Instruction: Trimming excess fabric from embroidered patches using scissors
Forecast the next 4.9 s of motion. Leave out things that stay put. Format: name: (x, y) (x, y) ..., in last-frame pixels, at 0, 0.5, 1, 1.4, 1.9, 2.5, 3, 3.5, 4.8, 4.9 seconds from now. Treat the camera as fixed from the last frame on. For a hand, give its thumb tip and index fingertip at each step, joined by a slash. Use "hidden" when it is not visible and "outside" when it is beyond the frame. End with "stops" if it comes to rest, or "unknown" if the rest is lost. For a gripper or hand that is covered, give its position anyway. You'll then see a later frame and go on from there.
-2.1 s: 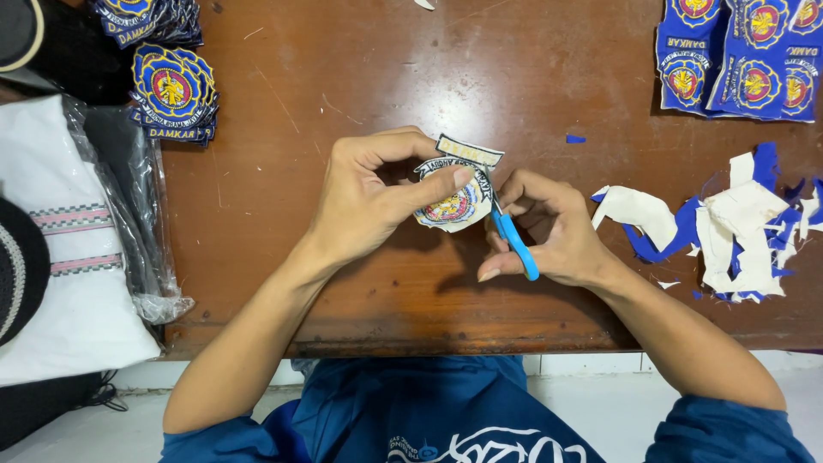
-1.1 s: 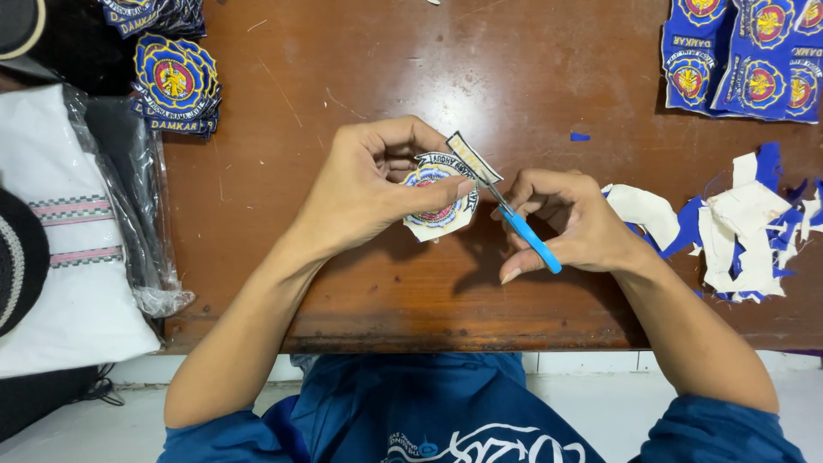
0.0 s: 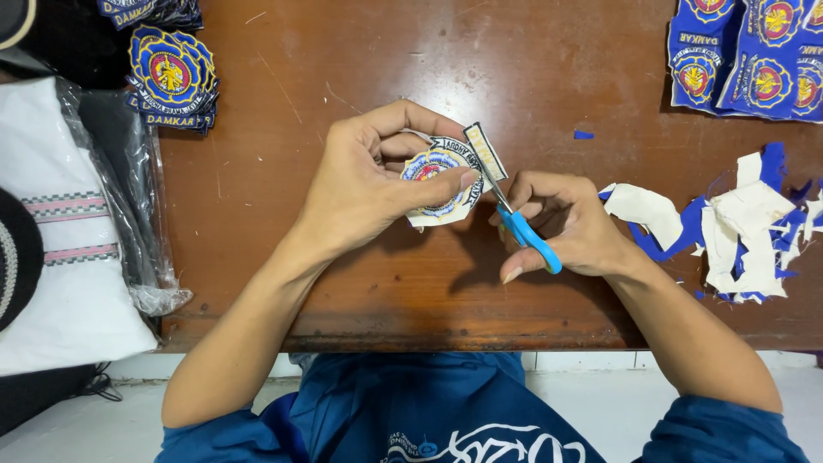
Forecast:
embroidered DAMKAR patch: (447, 177) (447, 177) (443, 175) (447, 177) (446, 177) (441, 157) (486, 176) (480, 166) (463, 128) (473, 120)
blue-handled scissors: (514, 221) (512, 219) (510, 216) (509, 217) (508, 217) (526, 212) (588, 150) (597, 151) (584, 189) (594, 174)
small white backing strip: hidden hidden hidden hidden hidden hidden (519, 181) (596, 239) stops
left hand: (473, 183)/(463, 142) (473, 180)/(466, 142) (471, 179)/(464, 138) (473, 180)/(465, 143) (471, 180)/(464, 139) (459, 162)/(441, 121) (497, 182)/(490, 150) (489, 170)/(481, 137) (448, 167)/(473, 169) (446, 165)/(475, 174)
right hand: (505, 275)/(531, 229) (499, 274)/(527, 229) (498, 273)/(531, 229) (499, 275)/(526, 230) (493, 270)/(535, 230) (510, 268)/(542, 216) (520, 190)/(559, 148) (548, 190)/(604, 142) (561, 246)/(596, 203) (560, 226)/(605, 194)

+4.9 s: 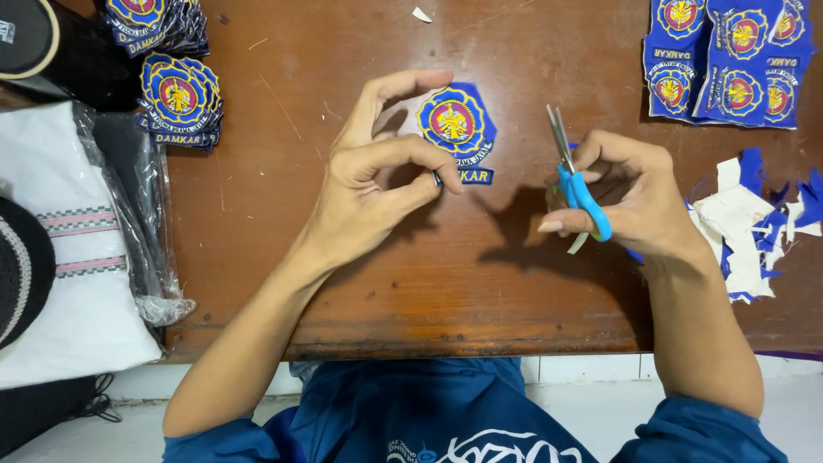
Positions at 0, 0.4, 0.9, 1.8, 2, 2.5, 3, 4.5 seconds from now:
embroidered DAMKAR patch: (455, 131) (499, 173) (532, 146) (498, 113) stops
blue-handled scissors: (574, 180) (577, 146) (606, 143) (515, 218) (513, 218) (509, 216) stops
left hand: (433, 174)/(458, 180) (469, 204)/(481, 224) (490, 185)/(484, 177) (457, 170)/(456, 136) (457, 171)/(460, 137) (458, 173)/(457, 133) stops
right hand: (544, 230)/(585, 198) (524, 188)/(550, 151) (540, 162)/(587, 141) (503, 272)/(530, 230) (499, 271)/(530, 231) (495, 268)/(532, 234) (492, 271)/(525, 236) (487, 269)/(525, 233)

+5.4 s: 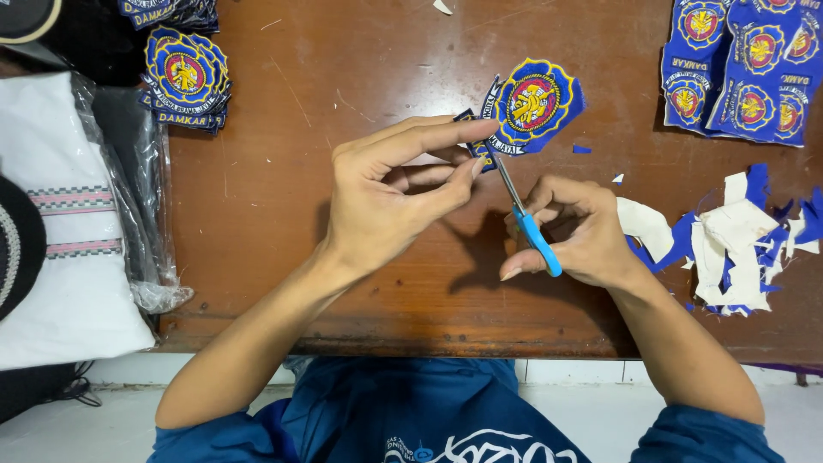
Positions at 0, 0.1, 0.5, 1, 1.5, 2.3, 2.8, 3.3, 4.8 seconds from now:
embroidered DAMKAR patch: (526, 111) (526, 110) (525, 141) (526, 152) (526, 148) (525, 111) (525, 111) (519, 110) (522, 117)
left hand: (477, 170)/(481, 126) (473, 169)/(480, 123) (467, 169)/(494, 139) (463, 174)/(500, 145) (465, 172)/(499, 140) (482, 172)/(484, 127) (486, 172)/(487, 125) (482, 175)/(479, 119) (484, 177)/(480, 118)
right hand: (506, 275)/(543, 235) (512, 277)/(546, 237) (522, 285)/(554, 245) (519, 283)/(549, 244) (520, 282)/(552, 243) (501, 271)/(540, 238) (493, 271)/(538, 238) (491, 277)/(527, 238) (485, 268)/(533, 237)

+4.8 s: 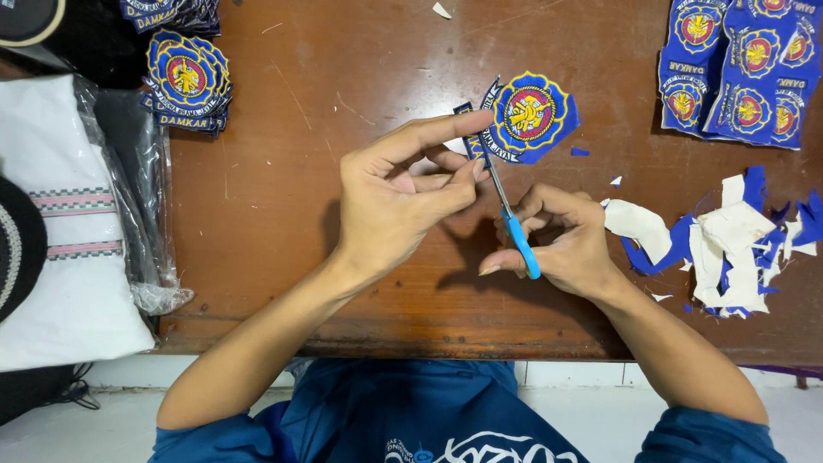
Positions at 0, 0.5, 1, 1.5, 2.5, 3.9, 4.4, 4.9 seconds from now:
embroidered DAMKAR patch: (521, 121) (519, 123) (519, 122) (520, 124) (522, 123) (533, 147) (516, 170) (486, 180)
blue-handled scissors: (512, 221) (511, 221) (511, 220) (510, 219) (511, 220) (634, 156) (605, 159) (550, 186)
left hand: (483, 180)/(479, 121) (484, 180)/(480, 122) (483, 178)/(481, 121) (484, 182)/(482, 122) (484, 180)/(483, 124) (506, 177)/(492, 126) (522, 208)/(520, 175) (505, 190)/(497, 147)
right hand: (485, 270)/(532, 239) (483, 270)/(532, 238) (482, 266)/(530, 237) (482, 265)/(531, 236) (482, 267)/(529, 236) (566, 174)/(595, 154) (550, 182)/(599, 165) (511, 223)/(557, 192)

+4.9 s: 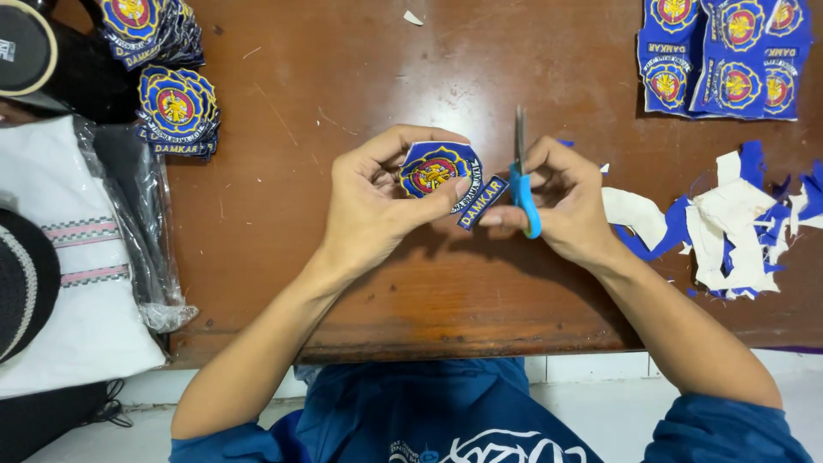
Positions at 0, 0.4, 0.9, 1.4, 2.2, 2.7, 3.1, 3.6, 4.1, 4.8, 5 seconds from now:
embroidered DAMKAR patch: (450, 180) (436, 188) (434, 191) (437, 190) (433, 188) (430, 183) (431, 183) stops
blue-handled scissors: (522, 180) (496, 220) (495, 226) (494, 224) (494, 218) stops
left hand: (469, 188)/(458, 147) (453, 179)/(447, 173) (453, 182)/(443, 184) (453, 183)/(450, 174) (453, 181)/(443, 183) (446, 172)/(437, 180) (448, 172)/(443, 171) (450, 170)/(442, 167) (446, 165)/(440, 162) stops
right hand: (487, 220)/(530, 185) (469, 260)/(506, 218) (466, 266)/(505, 225) (465, 263)/(508, 227) (463, 254)/(513, 226) (467, 268)/(501, 225) (465, 264)/(502, 226) (463, 256)/(512, 226) stops

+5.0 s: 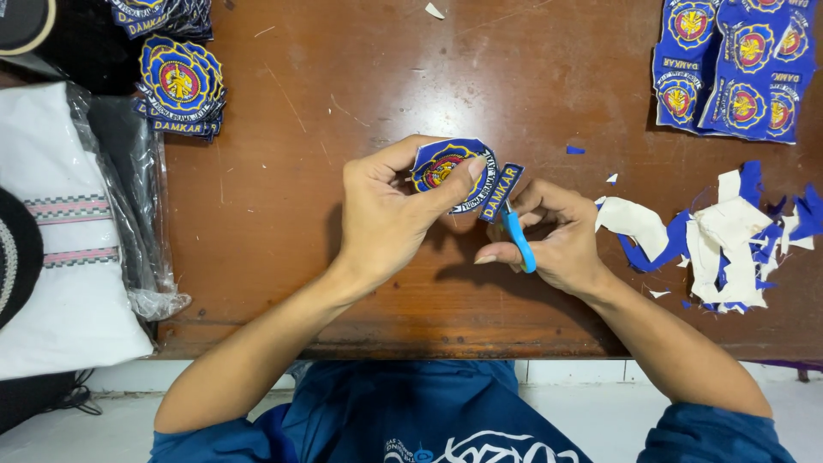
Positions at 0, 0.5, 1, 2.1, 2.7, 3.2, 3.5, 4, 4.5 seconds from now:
embroidered DAMKAR patch: (462, 176) (462, 180) (463, 183) (466, 185) (463, 189) (464, 193) (463, 192) (459, 188) (456, 187)
left hand: (478, 167)/(474, 158) (478, 170)/(474, 164) (480, 171)/(473, 170) (483, 173)/(474, 180) (482, 181)/(469, 188) (484, 185)/(474, 191) (483, 185)/(474, 189) (478, 179)/(472, 181) (477, 180)/(463, 186)

